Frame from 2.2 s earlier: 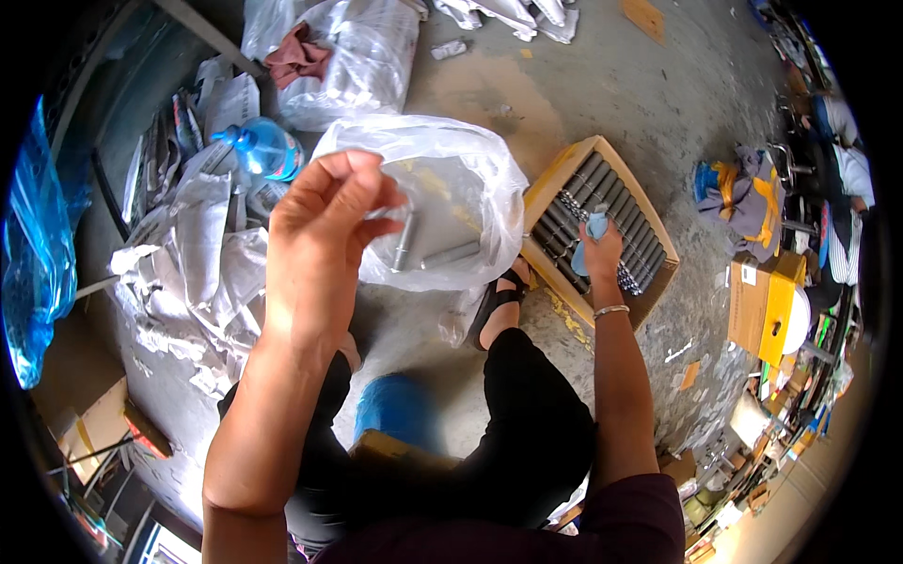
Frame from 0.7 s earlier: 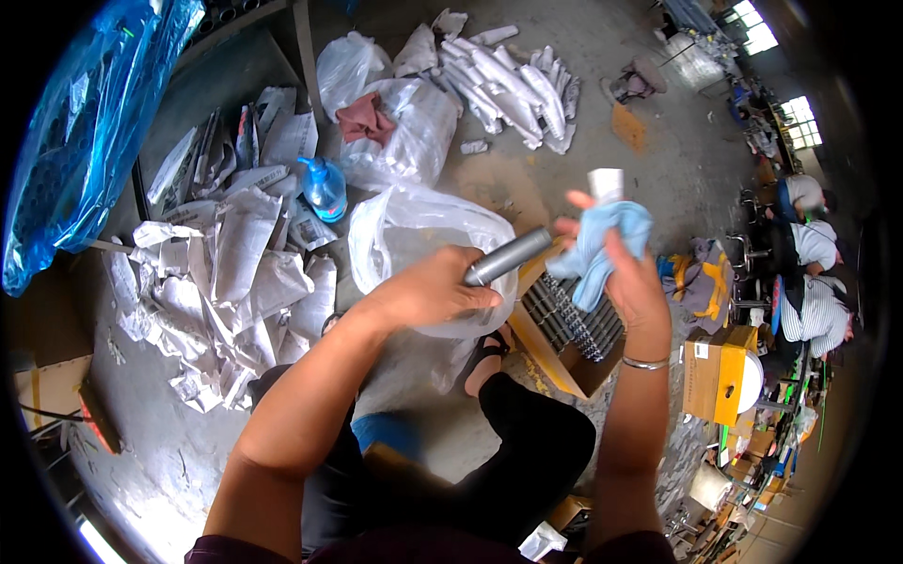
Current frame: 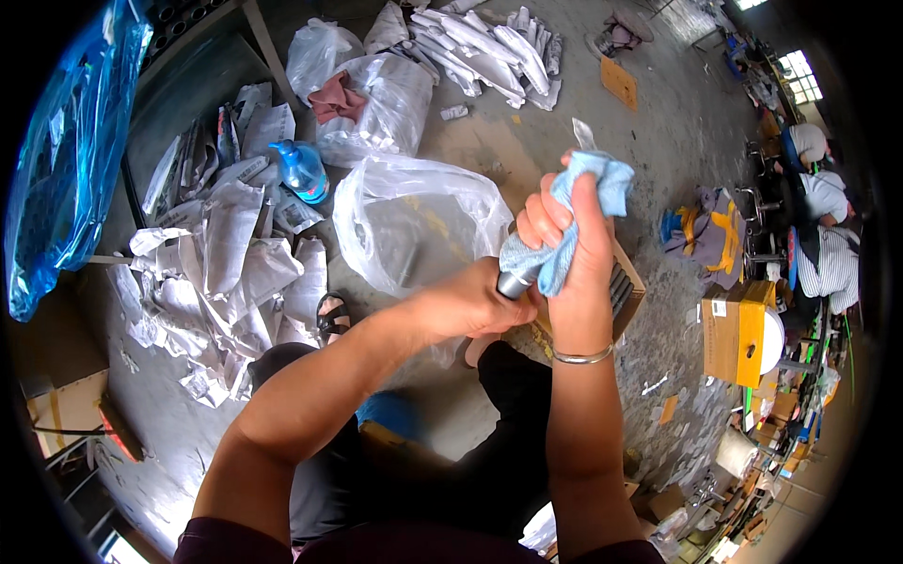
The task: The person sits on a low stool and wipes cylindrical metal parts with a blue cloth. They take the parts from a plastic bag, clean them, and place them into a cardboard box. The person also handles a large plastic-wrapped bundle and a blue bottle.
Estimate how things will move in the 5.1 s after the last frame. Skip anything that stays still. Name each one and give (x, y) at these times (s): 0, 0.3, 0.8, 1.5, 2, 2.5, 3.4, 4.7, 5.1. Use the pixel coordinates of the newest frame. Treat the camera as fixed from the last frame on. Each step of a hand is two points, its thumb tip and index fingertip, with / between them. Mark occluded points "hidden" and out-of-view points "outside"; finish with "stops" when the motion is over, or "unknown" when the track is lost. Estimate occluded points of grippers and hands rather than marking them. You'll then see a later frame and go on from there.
light blue cloth: (576, 214) (579, 203) (580, 218) (421, 262) (402, 248) (396, 233) (386, 239) (443, 272) (552, 208)
gray metal tube: (516, 278) (525, 256) (537, 262) (413, 226) (390, 216) (379, 208) (370, 214) (412, 161) (485, 186)
left hand: (537, 312)/(529, 309) (528, 274)/(512, 263) (541, 291)/(525, 279) (442, 180)/(454, 166) (378, 146)/(391, 134) (361, 137)/(372, 141) (348, 138)/(357, 144) (448, 209)/(466, 179) (482, 229)/(480, 245)
right hand: (595, 172)/(567, 174) (576, 153)/(572, 168) (591, 173)/(580, 167) (402, 275)/(413, 218) (400, 274)/(412, 254) (411, 246)/(423, 226) (411, 256)/(421, 232) (410, 287)/(399, 264) (572, 213)/(516, 179)

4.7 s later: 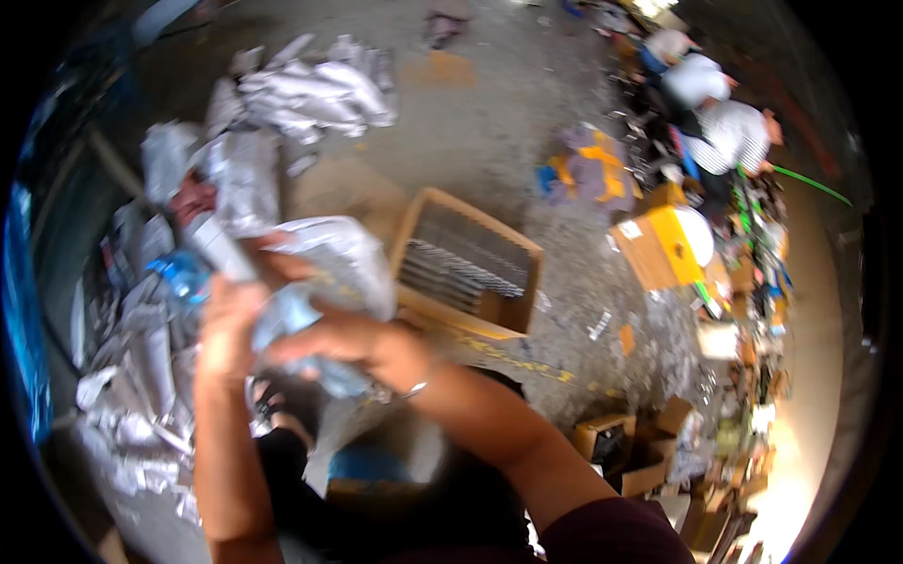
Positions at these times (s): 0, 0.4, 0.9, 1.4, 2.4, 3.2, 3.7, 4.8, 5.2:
light blue cloth: (303, 331) (364, 235) (402, 245) (367, 259) (274, 316) (284, 341) (267, 316) (383, 237) (398, 239)
gray metal tube: (226, 254) (298, 244) (366, 280) (383, 206) (252, 305) (250, 320) (243, 306) (340, 316) (365, 270)
left hand: (262, 284)/(282, 245) (304, 285)/(320, 295) (349, 307)/(373, 316) (350, 309)/(332, 283) (213, 245)/(229, 234) (207, 252)/(221, 213) (204, 242)/(213, 225) (322, 311)/(349, 327) (364, 304)/(359, 307)
right hand: (276, 357)/(269, 339) (374, 234)/(331, 222) (414, 183)/(397, 211) (331, 251)/(337, 246) (290, 332)/(294, 315) (273, 371)/(278, 362) (285, 327)/(293, 313) (376, 196)/(351, 223) (421, 193)/(391, 203)

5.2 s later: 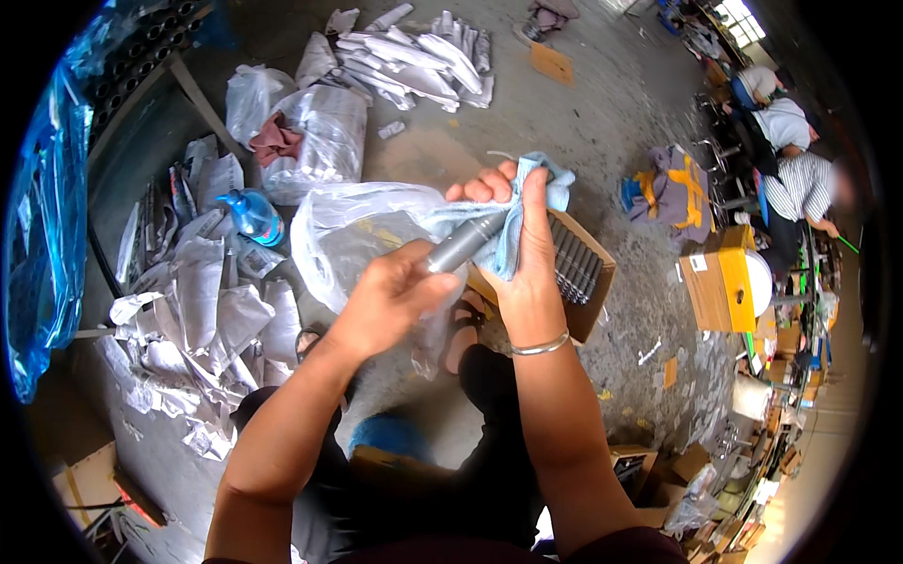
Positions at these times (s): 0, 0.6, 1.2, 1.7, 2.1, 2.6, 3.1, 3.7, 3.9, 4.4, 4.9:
light blue cloth: (508, 219) (420, 279) (472, 235) (545, 225) (572, 294) (537, 296) (514, 293) (507, 292) (503, 293) (550, 284) (549, 290)
gray metal tube: (466, 243) (378, 218) (367, 204) (455, 185) (533, 265) (504, 273) (488, 275) (486, 275) (484, 275) (491, 277) (491, 277)
gray metal tube: hidden hidden hidden (373, 293) (373, 293) (373, 293) (373, 293) (373, 293) (373, 293) (373, 293) (393, 292)
left hand: (455, 276)/(447, 279) (353, 192)/(370, 175) (320, 185)/(326, 182) (368, 181)/(381, 171) (381, 211)/(394, 210) (405, 244)/(394, 249) (422, 260)/(400, 261) (431, 266)/(409, 270) (429, 270)/(406, 272) (375, 338)/(370, 331) (406, 320)/(398, 303)
right hand: (542, 178)/(505, 181) (382, 286)/(396, 261) (439, 230)/(447, 215) (522, 210)/(520, 195) (561, 285)/(562, 282) (524, 295)/(525, 292) (505, 300)/(508, 294) (500, 300)/(502, 293) (499, 300)/(503, 288) (547, 279)/(548, 277) (544, 286)/(545, 280)

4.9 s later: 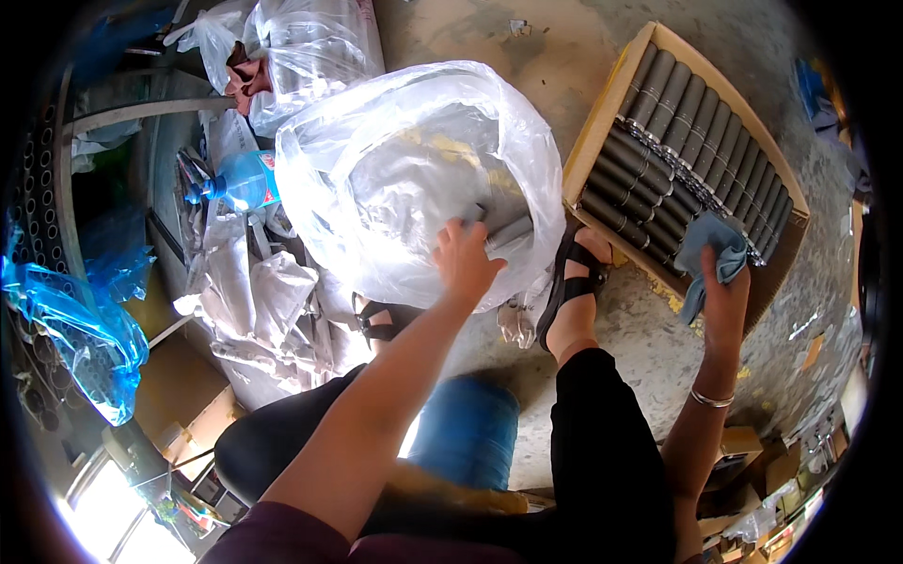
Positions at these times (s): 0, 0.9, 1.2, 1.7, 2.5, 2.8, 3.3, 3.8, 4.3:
light blue cloth: (711, 254) (628, 292) (634, 292) (697, 422) (283, 477) (255, 439) (226, 452) hidden hidden
gray metal tube: (471, 220) (405, 302) (395, 302) (269, 293) (107, 431) (94, 437) (77, 440) hidden outside
gray metal tube: (509, 234) (414, 338) (407, 337) (315, 345) (72, 446) (68, 466) hidden outside outside
translucent white plastic bag: (420, 186) (421, 193) (419, 193) (333, 225) (151, 366) (131, 381) (126, 373) (106, 183) (223, 192)
left hand: (492, 261)/(479, 236) (379, 335)/(402, 330) (374, 336)/(395, 331) (282, 348)/(291, 335) (88, 428)/(75, 413) (77, 441)/(65, 428) unknown
right hand: (705, 247)/(708, 230) (613, 295)/(614, 269) (619, 293)/(621, 272) (670, 426)/(695, 374) (190, 481)/(195, 381) (166, 418)/(190, 351) (194, 447)/(180, 390) (326, 387)/(308, 303) (503, 311)/(481, 244)

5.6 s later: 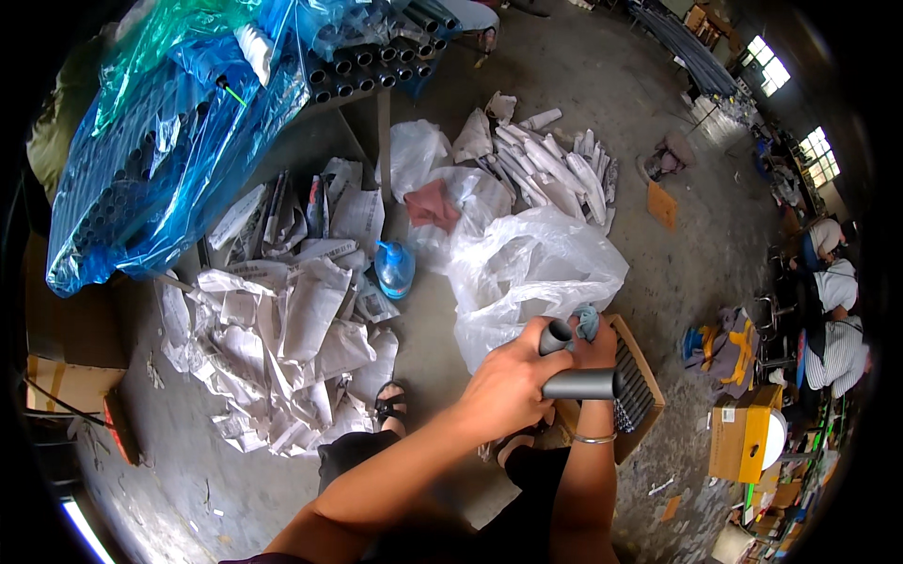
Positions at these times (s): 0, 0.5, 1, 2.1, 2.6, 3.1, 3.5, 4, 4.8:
light blue cloth: (586, 321) (595, 328) (582, 214) (555, 291) (651, 344) (649, 347) (639, 347) (624, 349) (595, 353)
gray metal tube: (555, 337) (488, 278) (479, 299) (534, 305) (621, 355) (619, 358) (610, 353) (610, 345) (622, 313)
gray metal tube: (578, 384) (527, 304) (408, 264) (552, 318) (557, 370) (560, 358) (556, 347) (571, 360) (571, 362)
translucent white plastic bag: (533, 279) (573, 238) (566, 211) (462, 137) stops
left hand: (545, 391)/(571, 368) (510, 331)/(519, 293) (460, 269)/(450, 257) (549, 363)/(554, 351) (571, 408)/(581, 393) (590, 373)/(579, 377) (585, 367)/(568, 366) (580, 371)/(566, 358) (572, 372)/(570, 345)
right hand: (575, 325)/(579, 317) (601, 305)/(597, 307) (593, 195)/(593, 194) (600, 296)/(542, 289) (679, 328)/(654, 310) (678, 328)/(658, 322) (665, 316)/(649, 321) (651, 309)/(635, 319) (588, 323)/(582, 328)

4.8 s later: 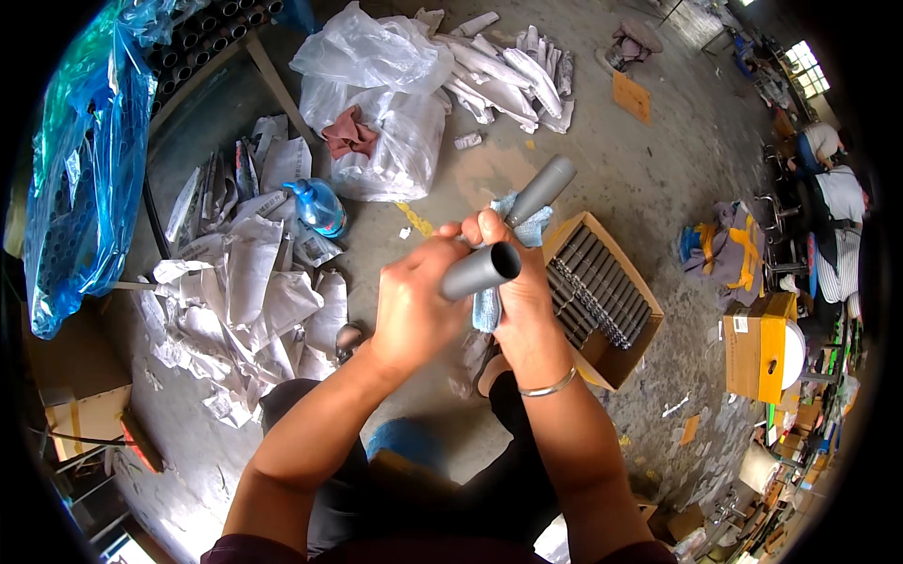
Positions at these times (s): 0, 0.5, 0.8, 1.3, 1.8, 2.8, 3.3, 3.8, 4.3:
light blue cloth: (505, 254) (460, 322) (422, 344) (439, 324) (487, 246) (513, 264) (465, 265) (466, 320) (465, 310)
gray metal tube: (536, 195) (428, 259) (387, 310) (373, 279) hidden hidden hidden hidden (375, 319)
gray metal tube: (477, 271) (334, 234) (324, 227) (299, 222) (455, 316) (531, 201) (419, 232) (414, 260) (417, 242)
left hand: (483, 284)/(468, 248) (282, 207)/(411, 175) (289, 185)/(403, 172) (266, 175)/(341, 163) (501, 305)/(484, 316) (472, 279)/(459, 245) (423, 202)/(412, 235) (437, 242)/(418, 258) (424, 239)/(426, 218)
right hand: (482, 214)/(480, 223) (431, 323)/(432, 319) (383, 353)/(398, 347) (407, 326)/(418, 303) (494, 236)/(457, 220) (476, 240)/(494, 239) (467, 266)/(482, 252) (439, 344)/(451, 328) (430, 321)/(440, 309)

